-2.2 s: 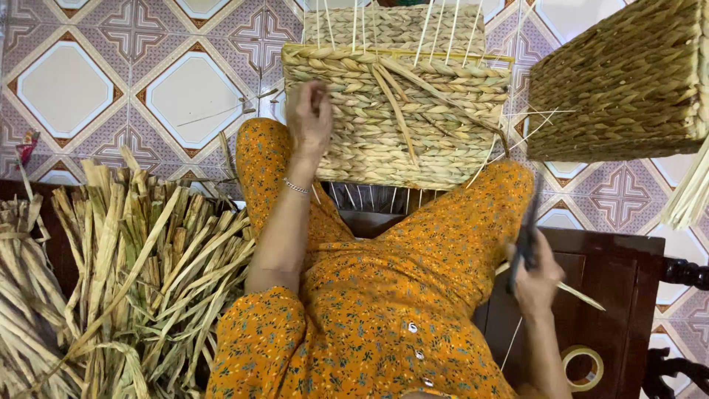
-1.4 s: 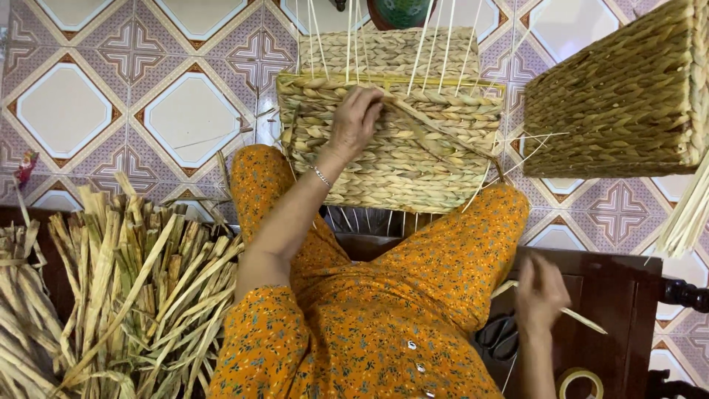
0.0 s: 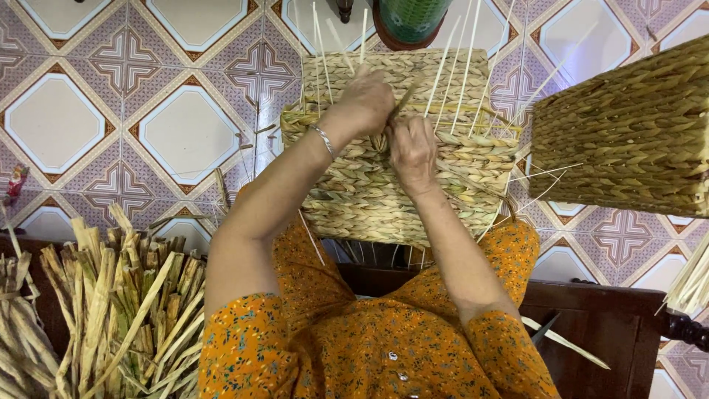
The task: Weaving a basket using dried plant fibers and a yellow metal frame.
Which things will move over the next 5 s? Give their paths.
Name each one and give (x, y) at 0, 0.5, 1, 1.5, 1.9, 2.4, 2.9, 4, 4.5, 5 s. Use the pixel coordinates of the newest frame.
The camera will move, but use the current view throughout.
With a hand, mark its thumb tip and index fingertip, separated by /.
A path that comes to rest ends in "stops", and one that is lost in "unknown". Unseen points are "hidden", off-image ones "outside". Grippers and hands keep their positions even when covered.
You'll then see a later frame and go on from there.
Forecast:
long dried fiber strand with dark tip: (463, 177) (462, 184) (465, 177) (466, 177) (465, 180) (465, 183) (466, 184) (440, 168) stops
short dried fiber strand: (401, 104) (395, 103) (393, 102) (394, 106) (396, 136) (387, 123) (390, 124) hidden hidden hidden
left hand: (380, 126)/(378, 123) (376, 112)/(372, 118) (379, 119)/(385, 119) (382, 122)/(384, 120) (390, 105)/(381, 101) (386, 117)/(398, 110) (390, 102)/(382, 108) (404, 114)/(399, 114) (405, 120)/(413, 104) (395, 108)/(390, 114)
right hand: (392, 127)/(396, 123) (380, 135)/(389, 126) (372, 139)/(385, 124) (375, 142)/(391, 122) (390, 141)/(399, 131) (395, 141)/(397, 133) (397, 142)/(398, 135) (406, 93)/(412, 89) (404, 103)/(411, 106) (421, 110)/(414, 102)

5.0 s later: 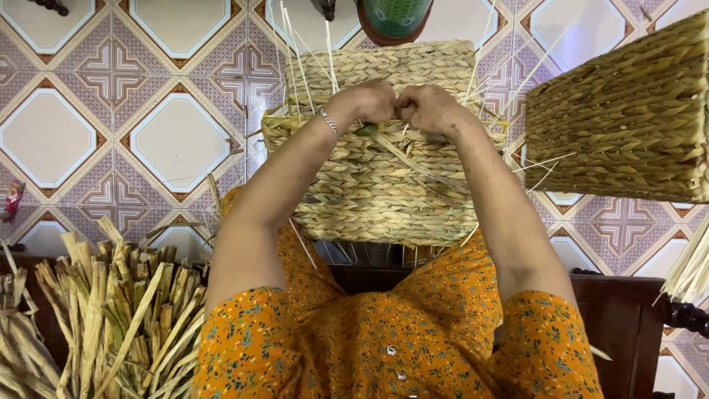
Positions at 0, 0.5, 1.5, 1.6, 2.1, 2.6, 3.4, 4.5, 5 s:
partly woven basket on yellow frame: (385, 157) (385, 156) (384, 155) (384, 155) (386, 158) (388, 158) (393, 159) (376, 128) (386, 130)
long dried fiber strand with dark tip: (427, 172) (427, 172) (427, 172) (427, 172) (430, 173) (434, 175) (425, 164) (428, 134) (428, 134)
long tan dried fiber strand: hidden hidden hidden hidden hidden hidden hidden (72, 323) (89, 319)
left hand: (380, 113)/(376, 119) (391, 119)/(385, 121) (390, 127)/(390, 134) (390, 119)/(391, 119) (388, 128)/(388, 117) (367, 136)/(379, 110) (385, 130)/(376, 123) (121, 278)/(116, 282) (110, 274)/(116, 275)
right hand: (405, 115)/(398, 108) (407, 116)/(395, 112) (414, 134)/(422, 118) (411, 135)/(420, 105) (377, 127)/(382, 121) (393, 132)/(397, 127) (419, 134)/(422, 145) (479, 130)/(481, 122) (400, 178)/(398, 178)

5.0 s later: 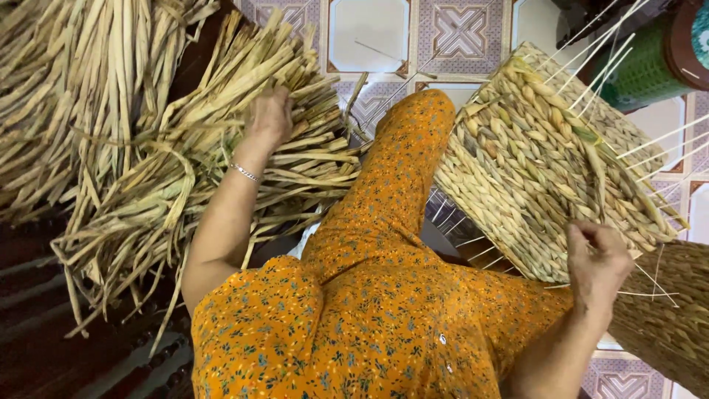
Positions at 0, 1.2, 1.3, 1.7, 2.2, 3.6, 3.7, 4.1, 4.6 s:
partly woven basket on yellow frame: (548, 172) (548, 172) (548, 172) (548, 172) (548, 172) (561, 193) (563, 192) (555, 189) (551, 187)
long dried fiber strand with dark tip: (602, 199) (602, 199) (602, 199) (602, 199) (602, 199) hidden hidden (627, 255) (610, 231)
long tan dried fiber strand: (249, 120) (488, 203) (505, 207) (549, 211) outside outside outside outside outside
long pale dried fiber strand: hidden (470, 218) (485, 224) (546, 228) hidden hidden hidden hidden hidden
left hand: (290, 103)/(290, 106) (458, 211)/(462, 199) (469, 217)/(475, 205) (509, 210)/(515, 201) (587, 187)/(606, 182) (619, 189)/(644, 182) (635, 196)/(650, 184) (646, 171)/(650, 170) (633, 170)/(644, 158)
right hand: (574, 232)/(572, 230) (504, 212)/(504, 197) (525, 213)/(521, 200) (583, 235)/(574, 226) outside outside outside (680, 209)/(677, 214) (647, 202)/(658, 219)

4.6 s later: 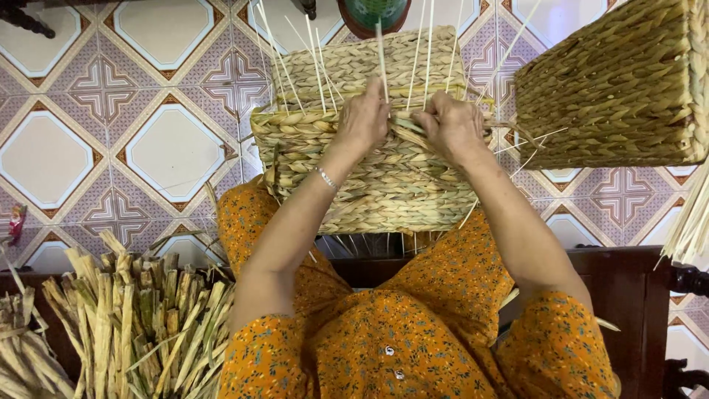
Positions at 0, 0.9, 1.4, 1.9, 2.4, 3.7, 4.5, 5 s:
long dried fiber strand with dark tip: (427, 146) (455, 169) (438, 145) hidden hidden (461, 126) (527, 141) (527, 141)
long tan dried fiber strand: (498, 125) (553, 113) (525, 134) (430, 124) (546, 113) (487, 196) stops
long pale dried fiber strand: hidden hidden hidden hidden hidden (306, 234) (408, 193) (488, 178)
left hand: (386, 104)/(381, 92) (415, 148)/(404, 125) (400, 126)/(396, 123) (409, 93)/(400, 71) (406, 134)/(430, 105) (367, 161)/(349, 158) (366, 230)/(360, 241) (401, 138)/(397, 118)
right hand: (415, 117)/(433, 119) (443, 93)/(444, 98) (417, 109)/(434, 107) (436, 127)/(438, 130) (471, 95)/(470, 99) (473, 126)/(486, 129) (444, 175)/(430, 151) (603, 137)/(618, 129)

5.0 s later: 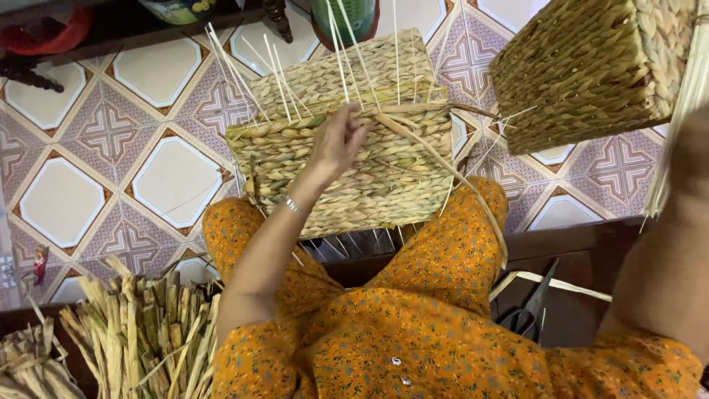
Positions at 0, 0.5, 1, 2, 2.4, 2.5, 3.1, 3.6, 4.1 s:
long dried fiber strand with dark tip: (443, 106) (443, 106) (460, 82) hidden hidden hidden hidden hidden hidden
long tan dried fiber strand: (456, 174) (397, 134) (398, 133) (521, 94) (543, 114) (517, 126) (517, 131) (519, 135) (477, 166)
long pale dried fiber strand: (450, 153) (535, 122) (499, 121) (460, 176) (464, 174) (467, 184) (460, 181) (426, 123) (422, 110)
left hand: (365, 129)/(360, 112) (374, 116)/(370, 121) (379, 99)/(374, 88) (415, 133)/(400, 117) (394, 116)/(398, 100) (390, 120)/(388, 113) (388, 94)/(391, 69) (400, 110)/(413, 100) (426, 135)/(413, 124)
right hand: (533, 89)/(548, 79) (393, 112)/(402, 114) (399, 113)/(405, 109) (419, 104)/(423, 104) (418, 112)/(414, 109) (409, 114)/(414, 111) (434, 113)/(446, 106) (441, 137)/(446, 134) (436, 105)/(447, 104)

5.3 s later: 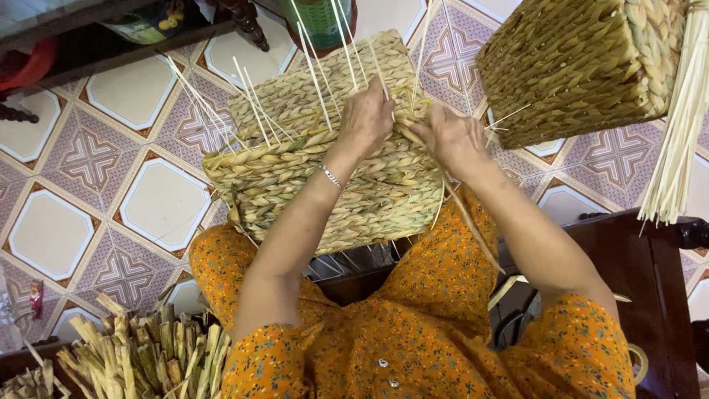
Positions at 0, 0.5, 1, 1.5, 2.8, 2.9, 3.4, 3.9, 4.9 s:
long tan dried fiber strand: (465, 211) (440, 233) (567, 110) (553, 95) (537, 84) (536, 82) (420, 79) (426, 136) (423, 122)
long pale dried fiber strand: hidden (475, 239) (478, 197) (474, 199) (450, 131) (435, 140) (426, 147) (432, 146) (441, 138)
left hand: (390, 102)/(382, 95) (393, 108)/(406, 89) (425, 142)/(411, 129) (402, 124)/(404, 119) (401, 118)/(421, 107) (400, 115)/(418, 99) (406, 103)/(408, 89) (413, 108)/(417, 108) (437, 141)/(434, 84)
right hand: (412, 127)/(435, 122) (419, 161)/(439, 146) (438, 87)/(449, 94) (421, 111)/(433, 104) (475, 111)/(482, 107) (454, 110)/(458, 109) (413, 136)/(422, 125) (428, 125)/(437, 109) (426, 110)/(419, 120)

